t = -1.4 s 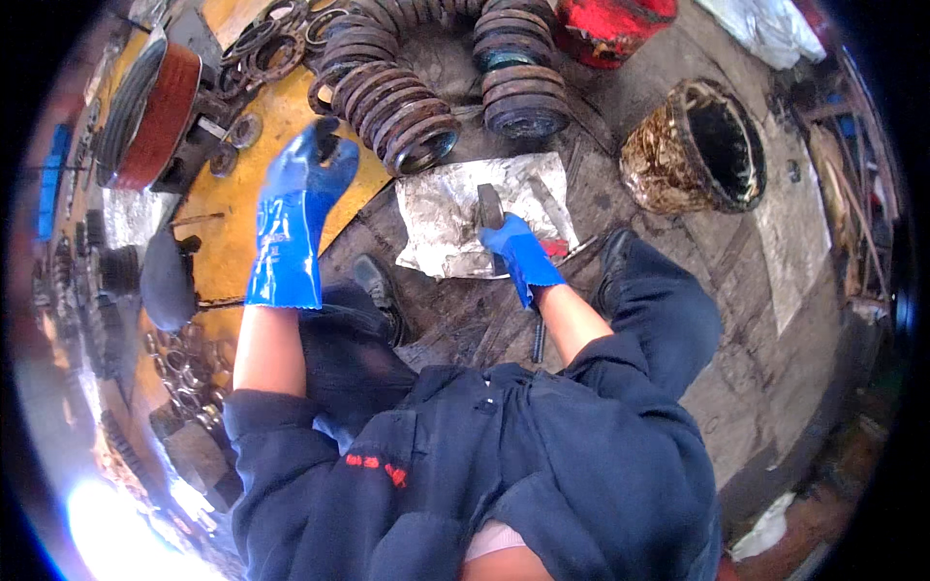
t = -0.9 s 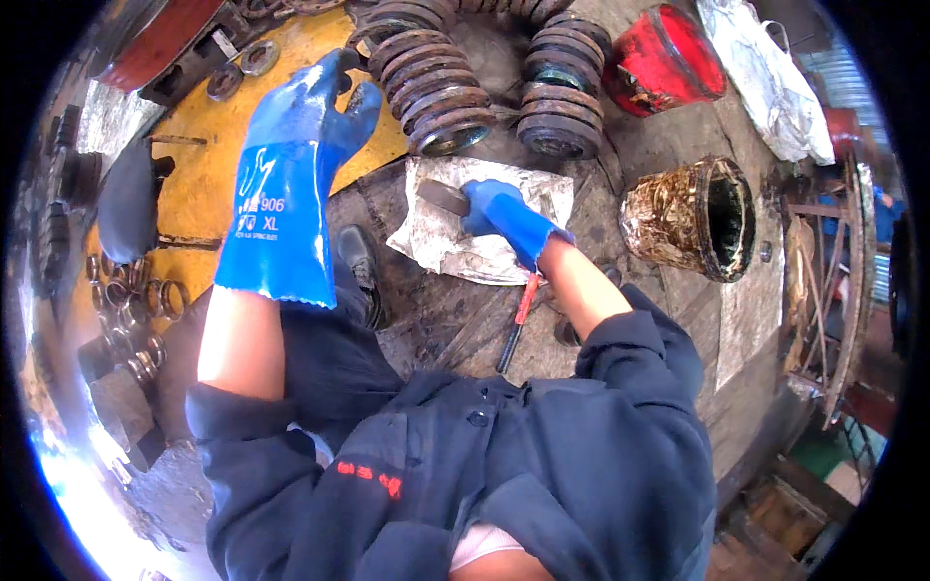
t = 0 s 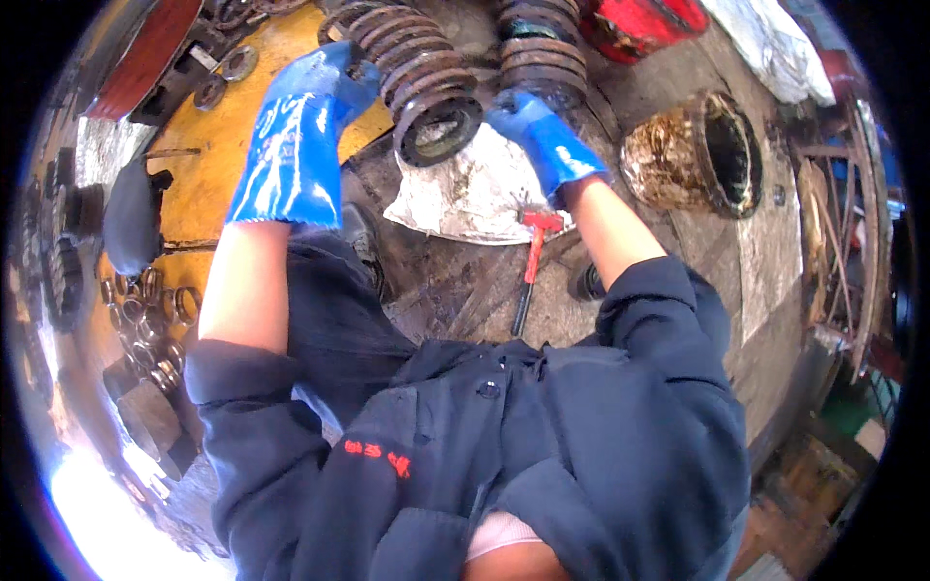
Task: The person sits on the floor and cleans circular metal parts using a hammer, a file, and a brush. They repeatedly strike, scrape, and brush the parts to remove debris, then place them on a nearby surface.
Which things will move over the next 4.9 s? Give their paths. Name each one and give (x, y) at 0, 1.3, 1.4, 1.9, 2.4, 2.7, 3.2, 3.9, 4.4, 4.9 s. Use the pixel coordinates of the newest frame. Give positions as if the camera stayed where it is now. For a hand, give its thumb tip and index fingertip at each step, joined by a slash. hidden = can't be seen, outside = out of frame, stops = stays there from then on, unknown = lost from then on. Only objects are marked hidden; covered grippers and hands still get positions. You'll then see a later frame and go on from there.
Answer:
flat metal scraper blade: hidden (539, 195) (529, 188) (545, 151) (521, 161) (501, 148) (490, 189) (499, 198) (481, 193) (447, 135)
grease-stained brown bucket: (692, 157) (692, 157) (692, 157) (692, 157) (692, 157) (692, 157) (709, 157) (682, 126) (683, 76) (704, 130)
left hand: (346, 91)/(331, 69) (430, 147)/(427, 117) (431, 153)/(430, 122) (490, 189)/(483, 136) (505, 187)/(498, 164) (469, 166)/(455, 157) (464, 202)/(453, 196) (467, 208)/(455, 200) (461, 207)/(458, 191) (413, 163)/(412, 148)
right hand: (492, 117)/(500, 110) (569, 218)/(572, 224) (571, 212)/(576, 218) (567, 175)/(572, 178) (537, 149)/(532, 170) (651, 109)/(615, 109) (693, 146)/(684, 131) (609, 138)/(602, 135) (654, 124)/(646, 126) (573, 177)/(567, 180)

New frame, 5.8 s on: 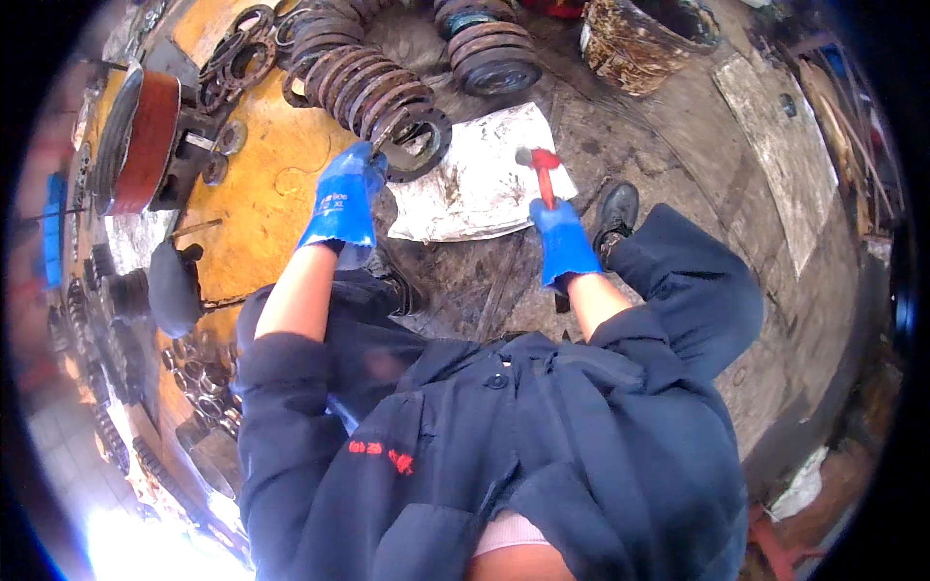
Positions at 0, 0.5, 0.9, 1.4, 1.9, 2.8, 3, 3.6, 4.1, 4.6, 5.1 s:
red hammer with black grip: (546, 189) (517, 152) (518, 147) (449, 154) (442, 143) (466, 161) (487, 108) (463, 133) (468, 135) (472, 140) (481, 150)
flat metal scraper blade: (387, 132) (408, 138) (421, 142) (413, 158) (431, 156) (446, 155) (445, 150) (426, 150) (442, 145) (440, 144) (445, 138)
left hand: (380, 163)/(372, 156) (386, 161)/(383, 159) (403, 163)/(398, 157) (408, 179)/(405, 170) (415, 174)/(415, 166) (425, 177)/(422, 172) (423, 178)/(420, 172) (418, 174)/(414, 172) (422, 180)/(418, 174) (429, 175)/(423, 169) (428, 174)/(422, 169)
right hand: (533, 201)/(533, 211) (500, 177)/(493, 182) (507, 170)/(500, 188) (458, 181)/(458, 203) (443, 173)/(443, 198) (467, 178)/(468, 210) (475, 183)/(482, 191) (463, 159)/(457, 181) (460, 174)/(462, 195) (474, 171)/(472, 201) (471, 172)/(471, 198)

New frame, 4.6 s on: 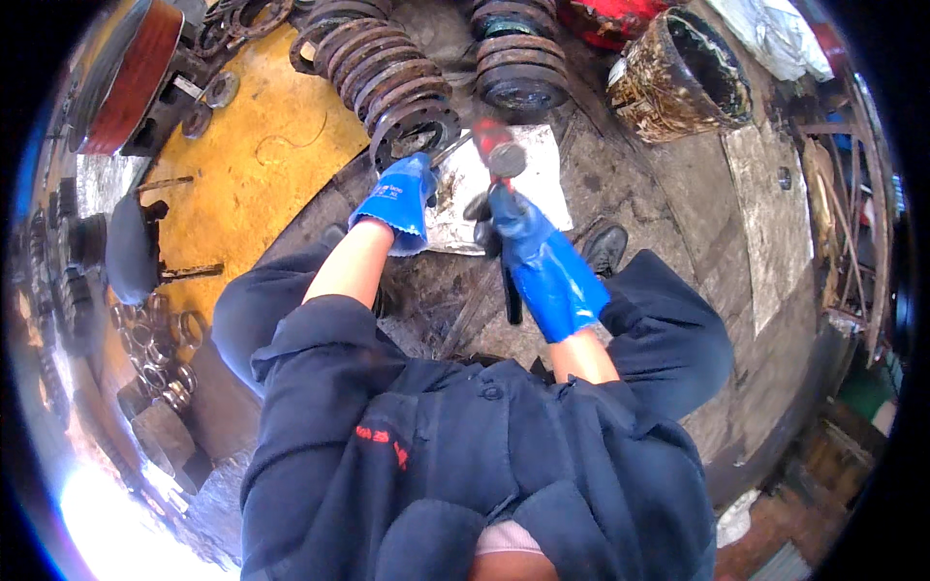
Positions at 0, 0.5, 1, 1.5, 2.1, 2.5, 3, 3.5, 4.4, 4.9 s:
red hammer with black grip: (500, 163) (504, 173) (484, 206) (538, 213) (500, 245) stops
flat metal scraper blade: (452, 148) (459, 144) (450, 202) (455, 194) (478, 208) (475, 198) (471, 195) (500, 197) (420, 151) (492, 219)
dark metal flange ring: (414, 138) (414, 138) (414, 138) (414, 138) (420, 138) (405, 150) (405, 160) (406, 172) (408, 198) (414, 201)
left hand: (433, 179)/(427, 171) (433, 178)/(427, 170) (433, 209)/(429, 204) (421, 203)/(419, 196) (432, 158)/(427, 126) (453, 119)/(443, 99) (426, 144)/(402, 130) (422, 198)/(400, 174) (405, 172)/(406, 169) (410, 176)/(408, 173)
right hand: (498, 198)/(481, 224) (490, 195)/(479, 219) (481, 203)/(473, 225) (506, 226)/(533, 205) (487, 230)/(489, 232) (480, 213)/(488, 223) (476, 211)/(483, 221) (483, 216)/(489, 219) (457, 174)/(459, 156) (505, 219)/(513, 224)

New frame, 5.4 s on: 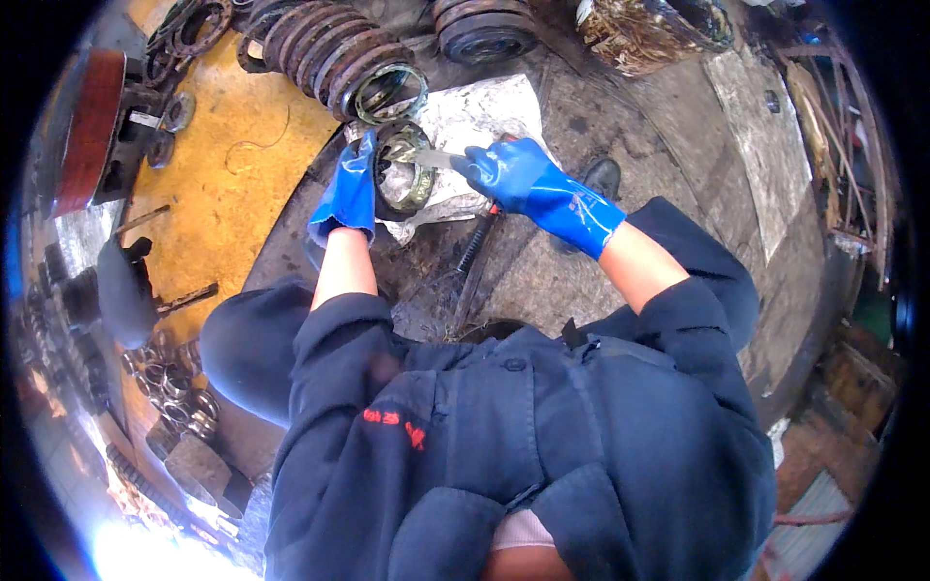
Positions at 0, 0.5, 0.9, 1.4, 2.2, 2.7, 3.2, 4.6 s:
flat metal scraper blade: (434, 158) (442, 132) (455, 149) (459, 197) (561, 82) (667, 13) (670, 34) (412, 192)
right hand: (484, 180)/(459, 161) (483, 144)/(464, 135) (492, 151)/(486, 144) (492, 194)/(490, 197) (604, 124)/(585, 128) (685, 26)/(690, 30) (677, 61)/(678, 54) (452, 210)/(421, 198)

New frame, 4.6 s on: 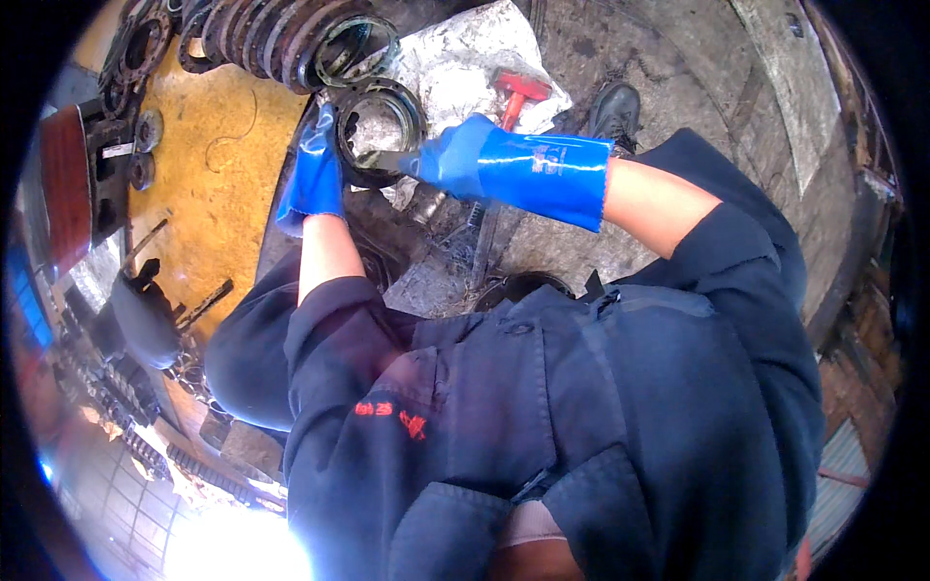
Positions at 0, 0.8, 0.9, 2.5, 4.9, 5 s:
flat metal scraper blade: (392, 161) (378, 118) (370, 131) outside outside (479, 54)
right hand: (442, 173)/(406, 165) (408, 122)/(386, 113) (413, 131)/(391, 123) outside outside (545, 47)/(541, 48)

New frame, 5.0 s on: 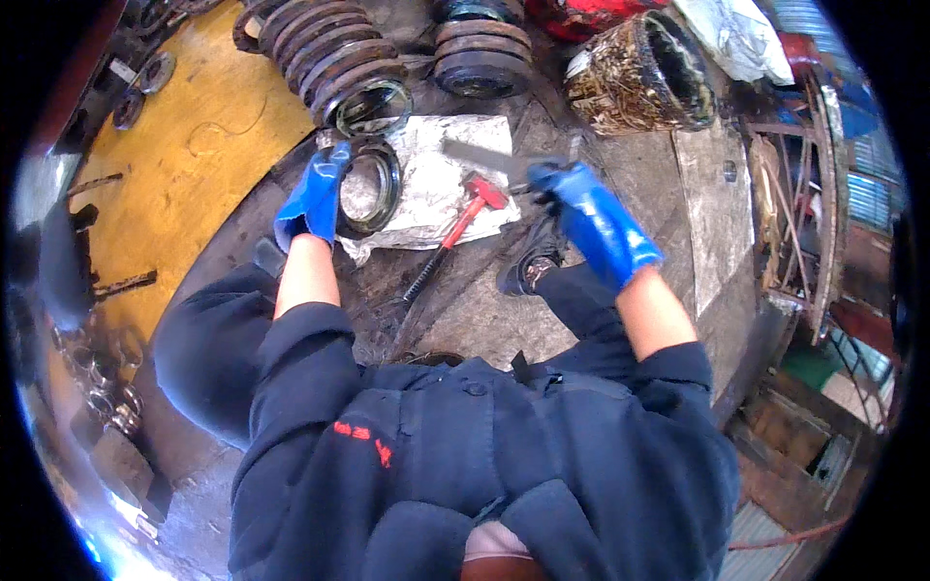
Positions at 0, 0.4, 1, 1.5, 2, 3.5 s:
flat metal scraper blade: (484, 157) (425, 169) (416, 161) (405, 154) (418, 166) (412, 194)
right hand: (536, 169)/(530, 169) (453, 170)/(449, 170) (459, 169)/(450, 164) (439, 166)/(434, 164) (449, 188)/(437, 165) (445, 193)/(443, 204)

